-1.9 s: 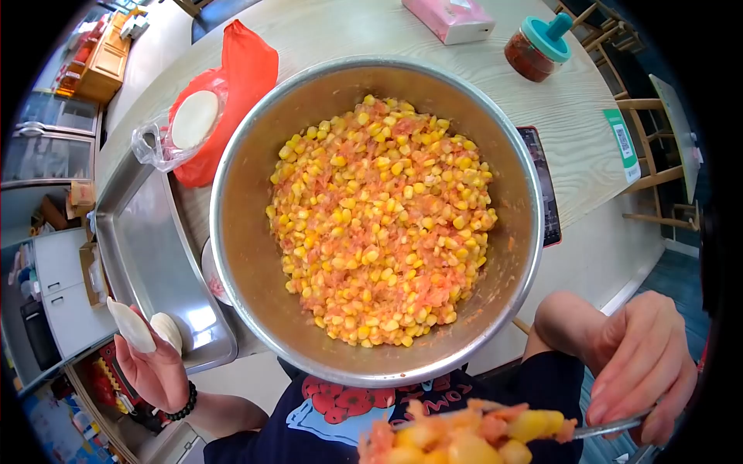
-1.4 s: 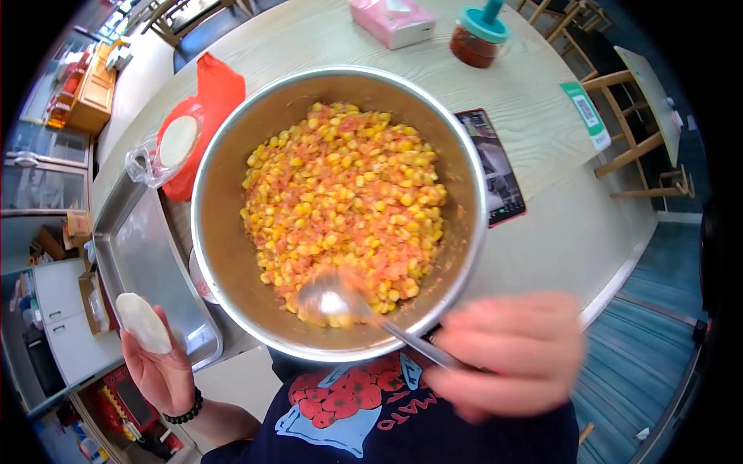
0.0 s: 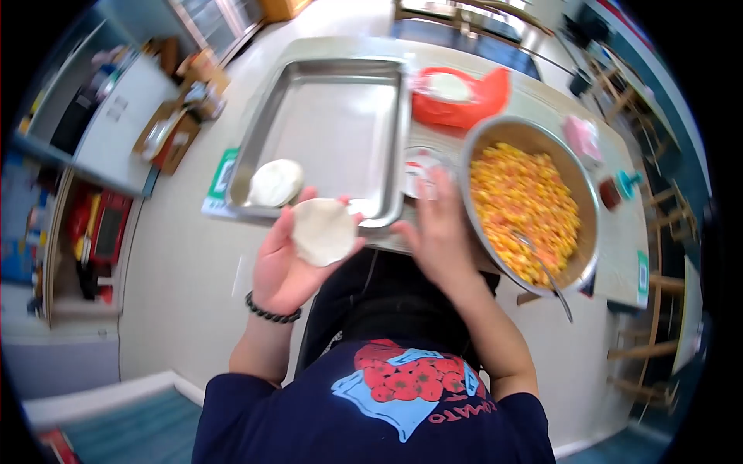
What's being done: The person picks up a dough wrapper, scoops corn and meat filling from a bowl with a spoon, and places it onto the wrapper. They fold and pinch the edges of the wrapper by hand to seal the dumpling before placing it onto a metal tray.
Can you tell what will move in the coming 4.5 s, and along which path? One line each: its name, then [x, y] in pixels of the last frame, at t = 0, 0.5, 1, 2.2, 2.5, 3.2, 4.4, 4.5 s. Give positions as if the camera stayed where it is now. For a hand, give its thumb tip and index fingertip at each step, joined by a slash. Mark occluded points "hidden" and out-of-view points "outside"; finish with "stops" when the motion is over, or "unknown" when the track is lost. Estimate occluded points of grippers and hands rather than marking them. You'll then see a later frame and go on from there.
round white dough wrapper: [323, 231] [326, 233] [331, 210] [340, 191] [360, 188] hidden [487, 276] [470, 254]
metal spoon: [544, 269] [544, 269] [544, 269] [544, 269] [544, 269] [544, 269] [560, 245] [536, 249]
left hand: [282, 208]/[324, 189] [283, 197]/[348, 200] [295, 186]/[322, 165] [316, 171]/[337, 157] [333, 168]/[355, 149] [424, 302]/[435, 297] [481, 244]/[497, 253] [463, 226]/[484, 230]
right hand: [403, 224]/[424, 184] [336, 267]/[341, 204] [351, 308]/[349, 249] [366, 235]/[374, 177] [370, 267]/[400, 197] [479, 345]/[501, 329] [588, 268]/[588, 262] [571, 276]/[574, 269]

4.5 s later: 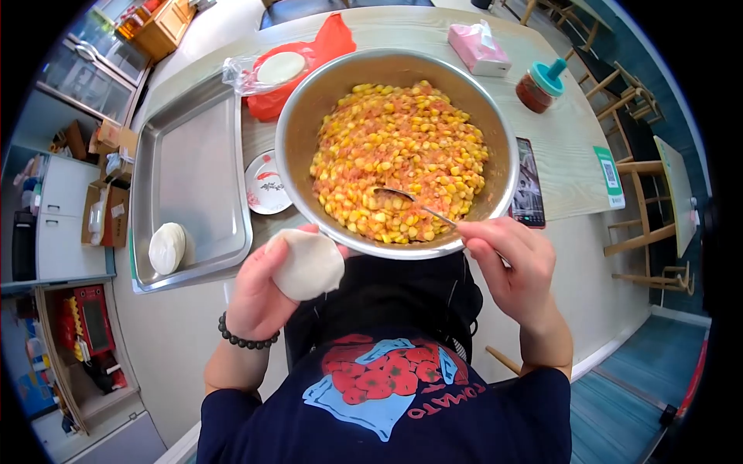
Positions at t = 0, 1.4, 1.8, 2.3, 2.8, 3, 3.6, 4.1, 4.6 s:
round white dough wrapper: [308, 264] [407, 153] [391, 151] [375, 140] [374, 143] [394, 146] [370, 138] [368, 135] [379, 128]
metal spoon: [424, 208] [473, 140] [447, 161] [476, 149] [469, 127] [444, 155] [470, 161] [486, 155] [471, 160]
left hand: [282, 240]/[322, 225] [361, 109]/[423, 108] [343, 116]/[407, 110] [323, 100]/[382, 96] [328, 98]/[395, 100] [346, 96]/[409, 104] [329, 96]/[392, 97] [331, 93]/[387, 93] [340, 89]/[397, 93]
right hand: [472, 236]/[472, 225] [562, 186]/[539, 168] [514, 226]/[510, 201] [581, 207]/[542, 175] [564, 179]/[540, 159] [542, 173]/[513, 162] [546, 220]/[540, 195] [545, 209]/[547, 190] [515, 211]/[517, 176]

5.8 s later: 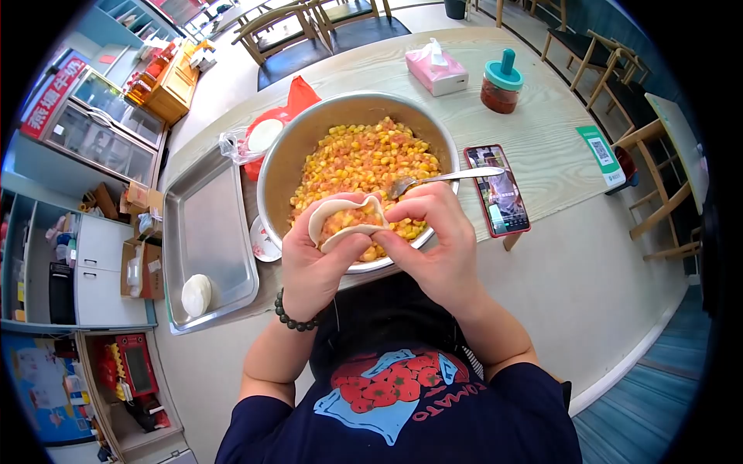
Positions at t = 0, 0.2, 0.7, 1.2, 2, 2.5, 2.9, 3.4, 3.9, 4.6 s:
round white dough wrapper: [347, 223] [342, 228] [340, 252] [327, 261] [336, 268] [342, 260] [351, 265] [356, 268] [363, 255] [369, 245]
left hand: [367, 238]/[357, 199] [362, 243]/[353, 205] [329, 246]/[360, 234] [326, 266]/[358, 251] [332, 272]/[368, 254] [335, 266]/[372, 242] [353, 268]/[378, 251] [359, 267]/[387, 253] [355, 253]/[386, 232] [359, 241]/[391, 220]
right hand: [382, 234]/[398, 219] [379, 237]/[394, 224] [376, 259]/[384, 241] [368, 278]/[366, 263] [373, 280]/[371, 265] [377, 275]/[380, 258] [377, 262]/[379, 246] [385, 271]/[386, 258] [392, 261]/[396, 249] [392, 252]/[395, 244]

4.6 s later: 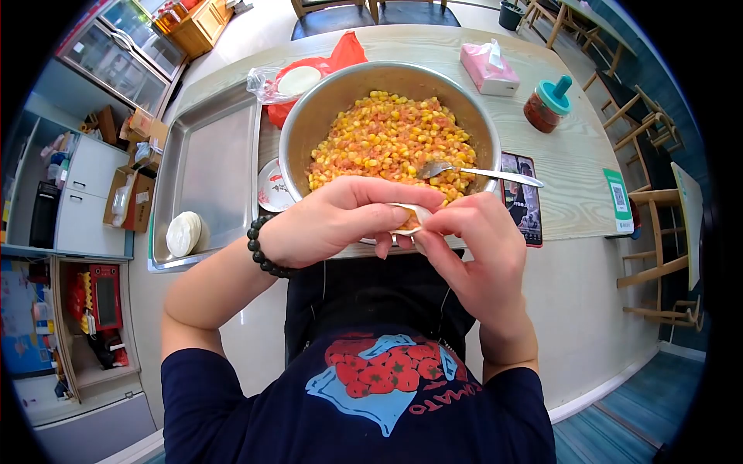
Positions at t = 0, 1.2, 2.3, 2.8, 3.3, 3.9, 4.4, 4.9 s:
round white dough wrapper: [410, 219] [420, 230] [380, 261] [375, 244] [354, 245] [360, 260] [393, 274] [395, 265]
left hand: [401, 212]/[436, 199] [398, 203]/[436, 189] [378, 213]/[417, 241] [368, 205]/[409, 209] [352, 206]/[396, 195] [346, 191]/[415, 218] [351, 208]/[416, 222] [284, 221]/[387, 214]
right hand: [430, 233]/[442, 225] [422, 235]/[445, 234] [401, 241]/[407, 233] [376, 262]/[378, 228] [386, 239]/[394, 229] [374, 262]/[375, 251] [383, 292]/[376, 275] [376, 283]/[406, 223]

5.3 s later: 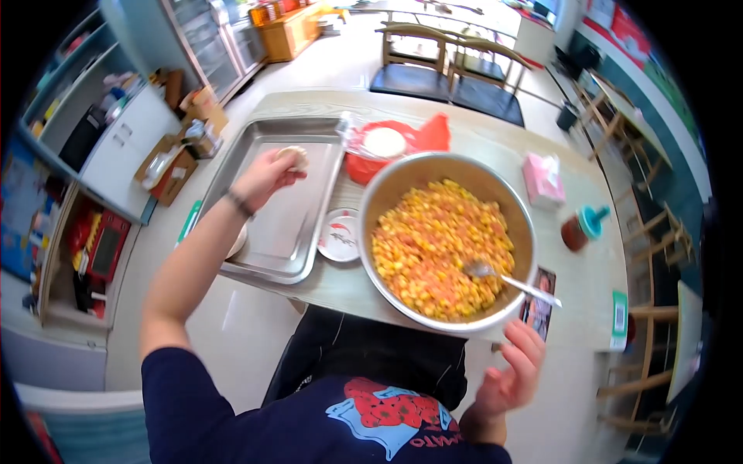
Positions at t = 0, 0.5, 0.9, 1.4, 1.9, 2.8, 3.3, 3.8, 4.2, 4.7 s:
round white dough wrapper: [294, 158] [329, 135] stops
round white dough wrapper: [226, 237] [226, 237] [226, 237] [231, 236] [200, 215] [249, 251] [257, 249] [262, 253] [260, 255] [258, 258]
left hand: [296, 154]/[305, 157] [327, 132]/[320, 130] [228, 199]/[228, 195] [223, 245]/[221, 239] [183, 211]/[194, 209] [231, 247]/[251, 222] [246, 246]/[258, 218] [254, 251]/[268, 222] [252, 253]/[265, 225] [251, 255]/[264, 229]
right hand: [482, 366]/[505, 346] [533, 365]/[537, 352] [546, 349]/[548, 337] [533, 358]/[536, 344] [537, 356]/[540, 342] [427, 341]/[443, 260] [414, 344]/[436, 269] [404, 351]/[434, 287] [403, 335]/[434, 279] [395, 331]/[424, 275]

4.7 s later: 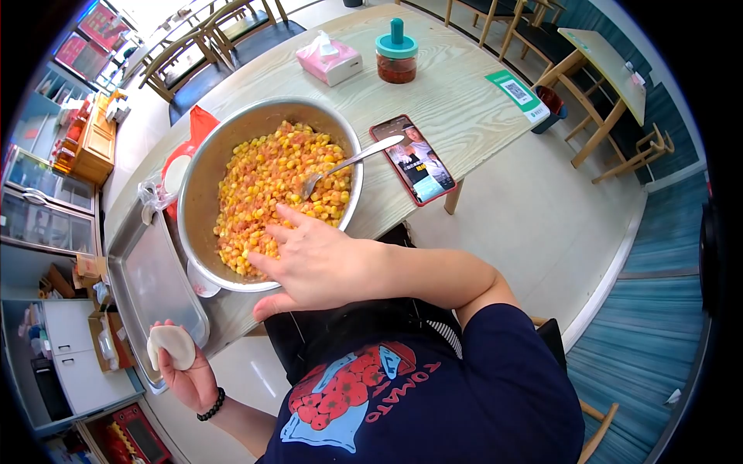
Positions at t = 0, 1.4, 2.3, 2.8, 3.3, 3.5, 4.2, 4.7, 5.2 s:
round white dough wrapper: [172, 347] [182, 327] [183, 329] [236, 331] [228, 320] [224, 315] [230, 319] [248, 326] [230, 339]
white paper tissue: [323, 44] [323, 44] [322, 33] [318, 23] [391, 76] [458, 145] [319, 259] [333, 260] [314, 273]
left hand: [160, 352]/[154, 326] [165, 331]/[159, 304] [167, 336]/[160, 309] [208, 338]/[212, 311] unknown
right hand: [264, 313]/[255, 246] [544, 367]/[392, 283] [298, 39]/[316, 26] [313, 13]/[318, 8] unknown

